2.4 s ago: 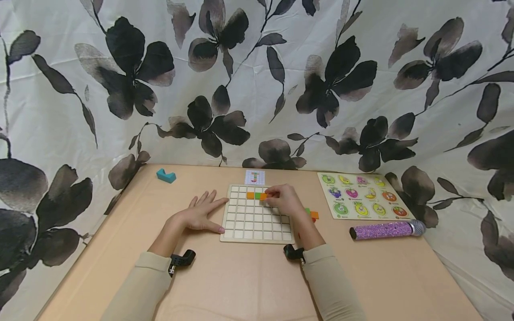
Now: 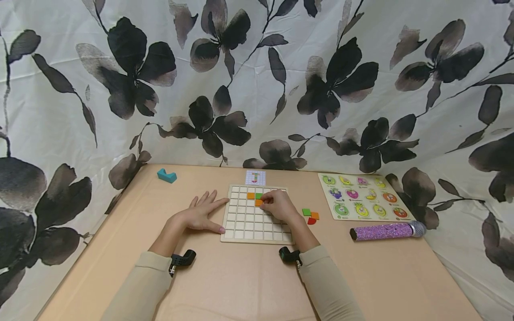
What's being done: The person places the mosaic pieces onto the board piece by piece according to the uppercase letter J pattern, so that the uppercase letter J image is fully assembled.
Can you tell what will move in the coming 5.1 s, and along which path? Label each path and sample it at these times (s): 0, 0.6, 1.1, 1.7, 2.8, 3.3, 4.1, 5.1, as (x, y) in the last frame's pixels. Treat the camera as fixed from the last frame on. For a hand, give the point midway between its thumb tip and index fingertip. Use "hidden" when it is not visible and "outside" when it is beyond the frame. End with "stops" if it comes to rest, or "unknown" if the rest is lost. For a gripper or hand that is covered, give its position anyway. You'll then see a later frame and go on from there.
right hand: (258, 204) (258, 204) (264, 196) (274, 194) (299, 198) (302, 206) (301, 213) (301, 210)

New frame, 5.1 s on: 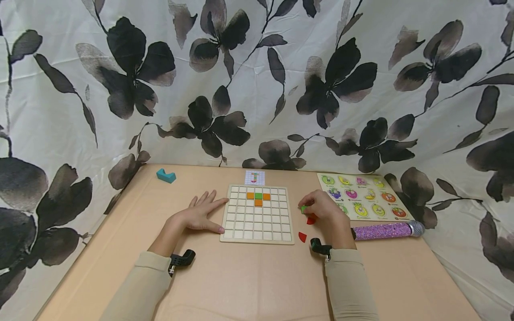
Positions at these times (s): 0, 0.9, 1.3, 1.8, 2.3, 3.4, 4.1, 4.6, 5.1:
green square mosaic tile: (304, 209) (299, 206) (295, 205) (288, 202) (278, 201) (263, 205) (260, 208) stops
right hand: (300, 210) (299, 205) (296, 204) (288, 202) (278, 202) (261, 207) (258, 210) stops

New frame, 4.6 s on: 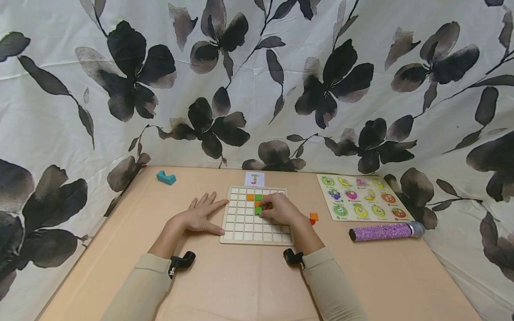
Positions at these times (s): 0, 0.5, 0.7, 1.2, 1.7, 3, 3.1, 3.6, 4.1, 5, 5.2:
right hand: (257, 213) (257, 213) (257, 213) (257, 213) (259, 207) (287, 195) (290, 195) (301, 201) (310, 207) (312, 217) (311, 218)

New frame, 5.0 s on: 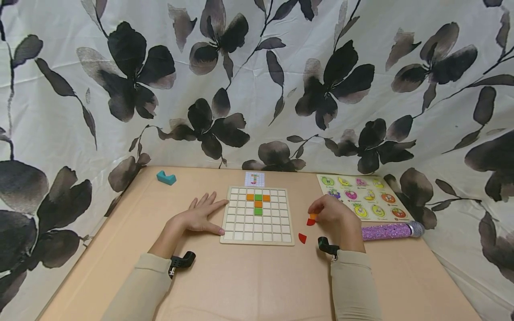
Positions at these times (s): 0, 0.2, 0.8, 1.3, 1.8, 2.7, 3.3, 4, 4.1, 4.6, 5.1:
orange square mosaic tile: (313, 217) (313, 217) (313, 215) (313, 213) (308, 207) (299, 203) (290, 203) (279, 206) (277, 207) (272, 209) (267, 212)
right hand: (312, 217) (311, 218) (311, 217) (311, 214) (308, 206) (301, 202) (291, 204) (279, 208) (277, 209) (271, 212) (266, 215)

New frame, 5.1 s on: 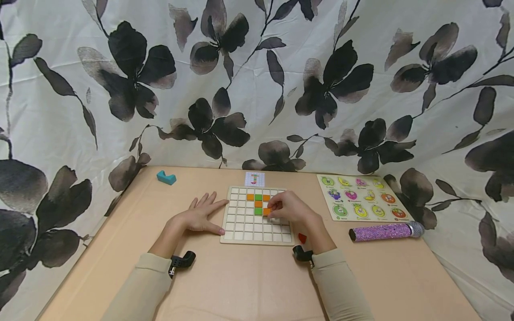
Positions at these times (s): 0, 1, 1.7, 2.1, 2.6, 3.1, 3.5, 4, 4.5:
orange square mosaic tile: (267, 211) (259, 218) stops
right hand: (266, 215) (259, 222) (258, 221) (258, 222) (259, 215) (269, 206) (276, 204) (285, 202) (294, 203)

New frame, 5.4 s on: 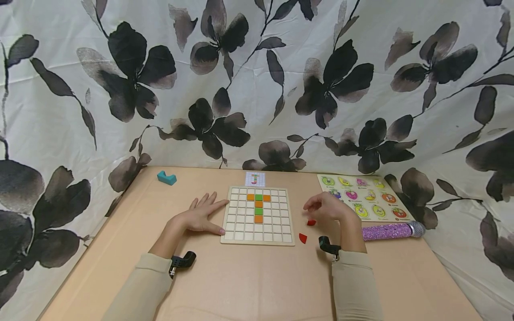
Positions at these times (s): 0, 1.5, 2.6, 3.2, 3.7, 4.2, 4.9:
red quarter-circle mosaic tile: (311, 223) (307, 218) (303, 216) (296, 211) (288, 210) (279, 211) (269, 215)
right hand: (306, 214) (305, 221) (301, 217) (294, 214) (288, 212) (278, 212) (267, 217)

